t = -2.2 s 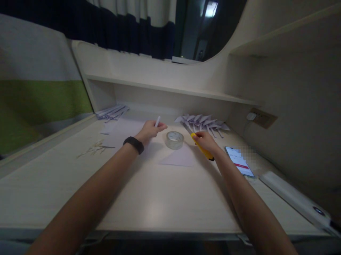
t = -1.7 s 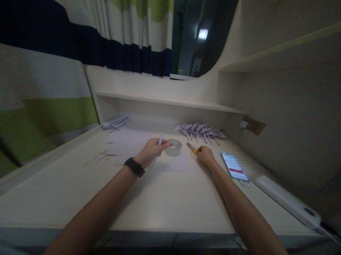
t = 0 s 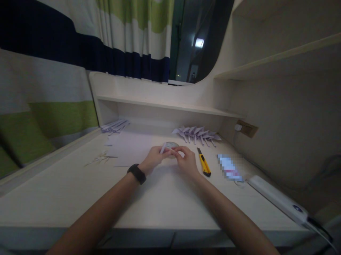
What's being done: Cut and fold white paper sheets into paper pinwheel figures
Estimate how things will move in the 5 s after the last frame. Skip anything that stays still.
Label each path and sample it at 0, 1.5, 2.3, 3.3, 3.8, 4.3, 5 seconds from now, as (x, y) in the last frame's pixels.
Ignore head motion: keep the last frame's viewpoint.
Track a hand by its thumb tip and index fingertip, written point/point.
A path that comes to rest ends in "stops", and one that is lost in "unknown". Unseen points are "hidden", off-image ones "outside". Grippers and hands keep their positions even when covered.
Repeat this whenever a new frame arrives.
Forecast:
rolled white paper stick: (162, 151) (169, 151) (169, 154) stops
left hand: (175, 151)/(174, 154) (169, 151)/(169, 153) (169, 155)/(168, 158) (172, 155)/(170, 159) (172, 158)/(171, 157) stops
right hand: (174, 151)/(173, 152) (179, 148)/(185, 139) (175, 152)/(176, 154) (172, 156)/(173, 156) (173, 157)/(174, 153) (173, 156)/(173, 156) (173, 156)/(173, 156)

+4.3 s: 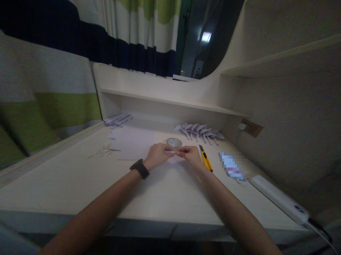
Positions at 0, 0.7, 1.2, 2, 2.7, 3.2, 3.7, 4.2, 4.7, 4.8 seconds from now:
rolled white paper stick: (172, 152) (172, 151) (174, 146) (175, 150) (175, 150) (178, 148) (177, 149) (179, 148) stops
left hand: (176, 153)/(174, 152) (174, 153)/(173, 151) (172, 147)/(174, 145) (175, 150)/(180, 149) (176, 150)/(179, 149) (178, 150)/(181, 148) (178, 150)/(183, 150) (180, 151)/(184, 153) (180, 149)/(183, 154) (180, 150)/(181, 156)
right hand: (176, 152)/(176, 152) (175, 152)/(176, 152) (179, 148)/(178, 145) (177, 152)/(173, 149) (177, 152)/(174, 148) (178, 147)/(179, 147) (179, 148)/(178, 149) (180, 146)/(181, 147) stops

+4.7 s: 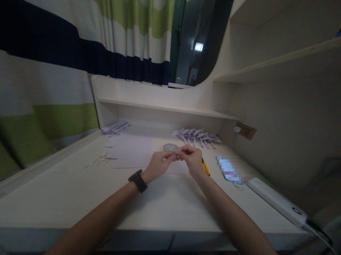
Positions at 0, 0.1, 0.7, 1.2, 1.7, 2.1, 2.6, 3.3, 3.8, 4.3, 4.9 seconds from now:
rolled white paper stick: (176, 153) (176, 153) (173, 158) (170, 165) (170, 168) (170, 172) stops
left hand: (176, 155)/(178, 160) (175, 155)/(177, 161) (172, 160)/(171, 164) (167, 164)/(167, 167) (163, 165)/(162, 170) (169, 168)/(167, 172) (170, 171)/(165, 173) (164, 173)/(165, 175) (165, 171)/(165, 174) (164, 170)/(163, 173) (164, 167)/(164, 171)
right hand: (176, 151)/(178, 151) (175, 152)/(177, 152) (174, 159)/(173, 160) (176, 166)/(173, 169) (177, 165)/(175, 164) (174, 170)/(174, 173) (173, 172)/(174, 176) (174, 178)/(176, 180) (173, 176)/(176, 180) unknown

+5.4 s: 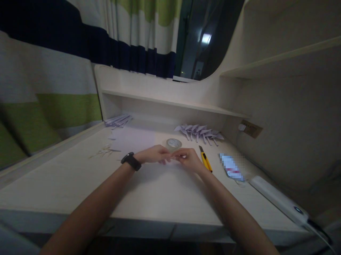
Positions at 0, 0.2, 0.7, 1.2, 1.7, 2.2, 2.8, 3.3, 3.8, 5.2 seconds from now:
yellow utility knife: (206, 161) (206, 161) (206, 161) (206, 161) (206, 161) (206, 161) (206, 161) (206, 161) (206, 162) (212, 156)
rolled white paper stick: (172, 159) (171, 157) (171, 165) (172, 166) (171, 166) (171, 165) (173, 163) (173, 166) (176, 167) (173, 172)
left hand: (173, 157)/(170, 162) (171, 157)/(171, 160) (169, 162)/(168, 165) (167, 161)/(165, 165) (166, 160)/(165, 164) (165, 160)/(165, 164) (170, 162)/(167, 165) (169, 166)/(171, 166) (173, 170)/(180, 167) (174, 176)/(175, 180)
right hand: (174, 157)/(171, 158) (175, 157)/(173, 159) (177, 166)/(177, 170) (180, 164)/(182, 169) (177, 165)/(177, 170) (177, 164)/(178, 169) (179, 159)/(178, 161) (177, 167)/(176, 170) (199, 151)/(205, 154) (218, 160)/(220, 156)

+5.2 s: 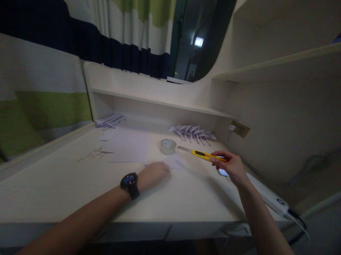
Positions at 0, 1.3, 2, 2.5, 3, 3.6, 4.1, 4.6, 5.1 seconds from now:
yellow utility knife: (205, 156) (197, 167) (198, 159) (201, 166) stops
left hand: (169, 176)/(170, 180) (170, 175)/(172, 176) (174, 172)/(175, 172) (169, 174)/(168, 178) (169, 175)/(169, 178) (169, 174)/(169, 178) (169, 174)/(169, 179) (169, 174)/(168, 179) (166, 174)/(167, 174)
right hand: (211, 159)/(212, 155) (206, 169)/(200, 167) (184, 169)/(182, 157) (182, 169)/(182, 169) (183, 166)/(184, 167) (182, 167)/(184, 167) (182, 168)/(184, 167) stops

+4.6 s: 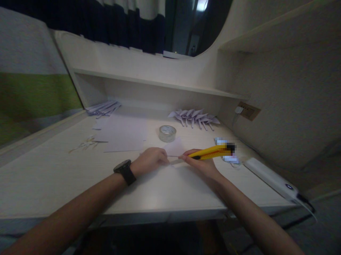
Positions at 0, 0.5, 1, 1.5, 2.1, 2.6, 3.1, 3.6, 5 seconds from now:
yellow utility knife: (206, 153) (206, 153) (207, 154) (207, 155) (208, 155) (208, 156) (210, 158) (212, 160) (220, 131)
rolled white paper stick: (169, 164) (168, 163) (169, 163) (168, 163) (167, 163) (167, 164) (169, 163) (169, 161) (165, 155)
left hand: (168, 163)/(168, 168) (165, 162)/(167, 162) (169, 162)/(163, 163) (167, 162)/(164, 164) (166, 161)/(167, 164) (166, 162)/(166, 164) (167, 163)/(166, 165) (166, 160)/(167, 162) (165, 156)/(167, 156)
right hand: (183, 157)/(185, 156) (184, 158)/(185, 158) (184, 159)/(184, 158) (184, 159)/(184, 158) (184, 159)/(185, 158) (185, 159)/(184, 159) (184, 167)/(182, 160) (183, 162)/(181, 160) (209, 131)/(207, 138)

